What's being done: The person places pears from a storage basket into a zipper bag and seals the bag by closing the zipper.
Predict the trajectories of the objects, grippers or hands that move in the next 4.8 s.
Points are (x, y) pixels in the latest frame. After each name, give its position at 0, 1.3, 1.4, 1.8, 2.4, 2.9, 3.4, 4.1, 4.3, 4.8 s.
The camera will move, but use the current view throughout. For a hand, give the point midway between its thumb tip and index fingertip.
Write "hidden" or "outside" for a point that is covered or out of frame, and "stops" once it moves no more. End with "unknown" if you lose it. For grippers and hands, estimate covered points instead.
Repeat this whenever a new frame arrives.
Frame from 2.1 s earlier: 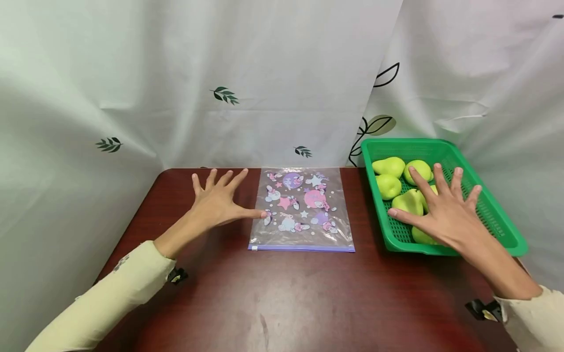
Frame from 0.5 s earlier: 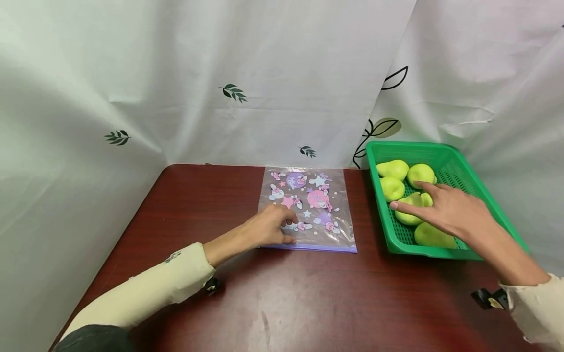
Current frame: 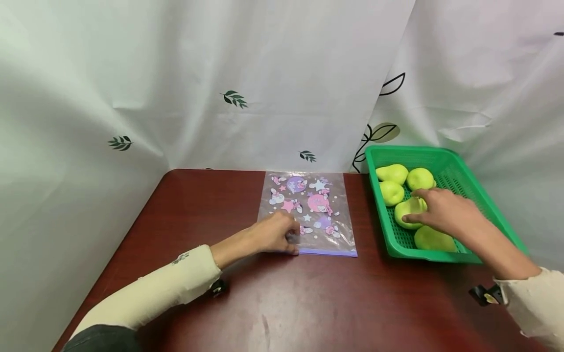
left hand: (293, 249) (305, 247) (305, 247) (302, 251) (300, 252) (303, 254) (306, 252) (306, 244) (306, 238) (307, 234)

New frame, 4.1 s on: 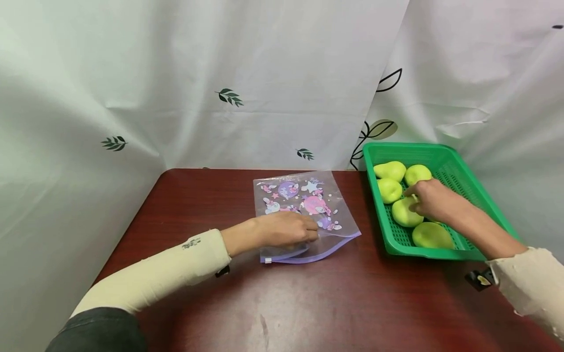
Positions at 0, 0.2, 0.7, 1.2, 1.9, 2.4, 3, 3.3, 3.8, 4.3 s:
clear printed zipper bag: (303, 212) (303, 213) (300, 215) (291, 219) (279, 212) (283, 209) (288, 206) (290, 205) (296, 202) (306, 200)
yellow-green pear: (407, 212) (407, 212) (407, 212) (405, 213) (408, 209) (401, 197) (385, 169) (367, 164) (351, 171) (349, 176)
left hand: (303, 244) (303, 237) (304, 233) (302, 223) (299, 200) (305, 196) (311, 190) (313, 189) (317, 183) (321, 178)
right hand: (410, 204) (409, 204) (409, 204) (407, 206) (409, 202) (405, 189) (391, 162) (377, 160) (359, 165) (354, 170)

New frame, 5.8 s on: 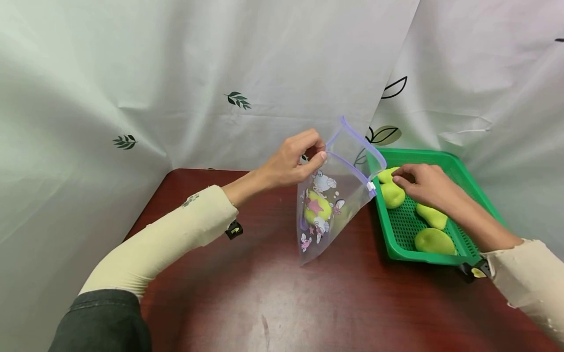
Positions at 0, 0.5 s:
right hand: (393, 177) (399, 190)

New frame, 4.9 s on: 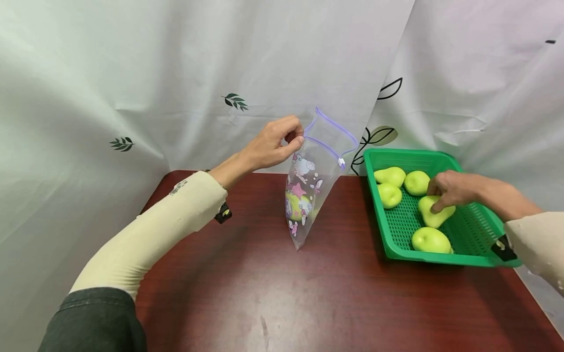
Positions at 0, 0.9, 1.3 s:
yellow-green pear: (435, 210) (431, 176) (426, 164)
right hand: (435, 206) (434, 170) (430, 161)

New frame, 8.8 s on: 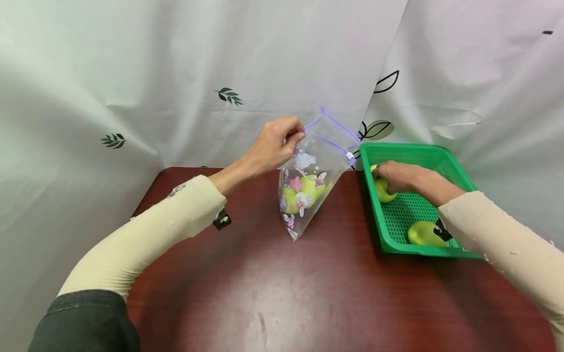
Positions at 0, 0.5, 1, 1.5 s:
yellow-green pear: (384, 191) (388, 194) (390, 188) (395, 161)
right hand: (384, 185) (385, 194) (390, 187) (395, 163)

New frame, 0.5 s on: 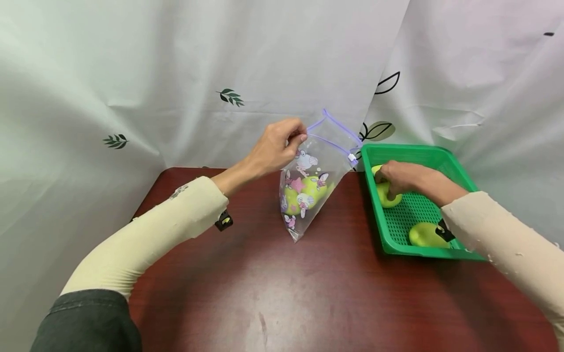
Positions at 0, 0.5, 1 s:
yellow-green pear: (389, 195) (391, 189) (396, 162)
right hand: (386, 195) (391, 188) (396, 164)

